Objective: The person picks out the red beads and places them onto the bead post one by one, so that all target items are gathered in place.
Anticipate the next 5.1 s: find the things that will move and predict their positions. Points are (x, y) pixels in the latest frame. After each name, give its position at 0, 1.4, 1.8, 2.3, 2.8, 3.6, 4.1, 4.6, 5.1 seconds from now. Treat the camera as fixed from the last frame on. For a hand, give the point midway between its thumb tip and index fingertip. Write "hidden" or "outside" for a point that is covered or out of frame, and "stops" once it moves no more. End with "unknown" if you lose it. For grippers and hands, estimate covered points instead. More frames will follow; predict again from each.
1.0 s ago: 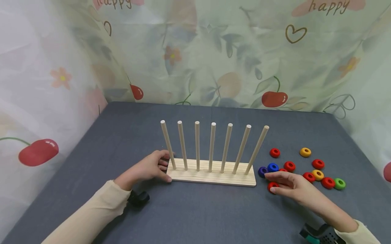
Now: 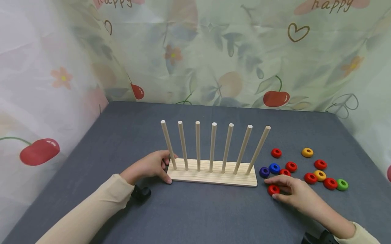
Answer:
red wooden bead: (274, 190) (270, 192) (270, 192) (270, 192) (269, 192) (277, 174) (290, 157) (297, 145) (293, 124)
right hand: (264, 187) (264, 190) (263, 190) (263, 191) (263, 190) (270, 173) (282, 157) (291, 146) (288, 128)

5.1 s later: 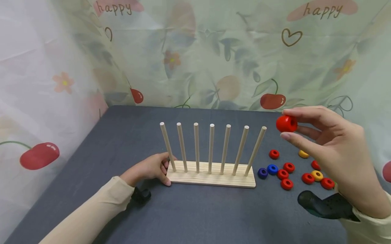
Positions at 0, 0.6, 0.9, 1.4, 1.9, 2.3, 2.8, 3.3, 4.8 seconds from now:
red wooden bead: (287, 124) (245, 108) (226, 109) (213, 110) (209, 117) (210, 120) (211, 123) (210, 125) (211, 129)
right hand: (282, 127) (243, 110) (224, 110) (212, 112) (207, 118) (207, 123) (208, 126) stops

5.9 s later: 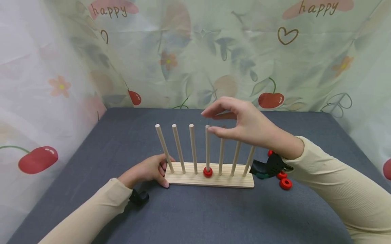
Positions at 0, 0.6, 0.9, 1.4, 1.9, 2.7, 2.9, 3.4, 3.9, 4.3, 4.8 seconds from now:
right hand: (207, 125) (236, 116) (261, 116) (293, 131) (299, 146) (285, 166) (282, 170) (282, 177) (279, 180) (277, 180) (275, 182)

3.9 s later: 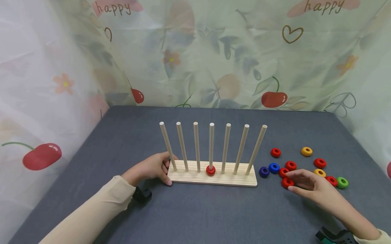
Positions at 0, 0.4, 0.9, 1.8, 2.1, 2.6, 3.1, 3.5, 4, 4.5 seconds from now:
red wooden bead: (288, 183) (285, 184) (285, 185) (285, 185) (285, 185) (285, 185) (286, 183) (286, 183) (289, 178) (289, 172)
right hand: (282, 179) (280, 179) (278, 181) (276, 184) (276, 184) (277, 183) (277, 181) (277, 180) (280, 176) (279, 168)

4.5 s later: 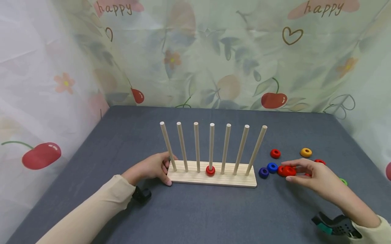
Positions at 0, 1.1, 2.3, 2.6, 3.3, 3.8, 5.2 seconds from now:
red wooden bead: (289, 172) (288, 154) (282, 132) (276, 129) (256, 125) (236, 126) (216, 118)
right hand: (278, 169) (279, 152) (274, 133) (268, 132) (250, 129) (231, 130) (213, 120)

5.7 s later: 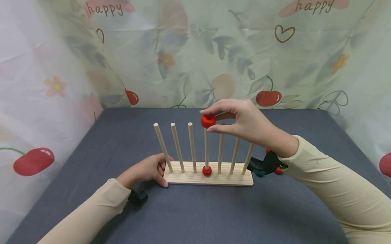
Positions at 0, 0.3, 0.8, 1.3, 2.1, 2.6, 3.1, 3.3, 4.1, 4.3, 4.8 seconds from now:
red wooden bead: (208, 121) (207, 124) (207, 126) (206, 127) (206, 127) (206, 127) (207, 166) stops
right hand: (206, 125) (205, 128) (204, 129) (203, 130) (203, 131) (203, 131) (203, 131) (203, 131) (207, 126) (214, 120) (242, 112)

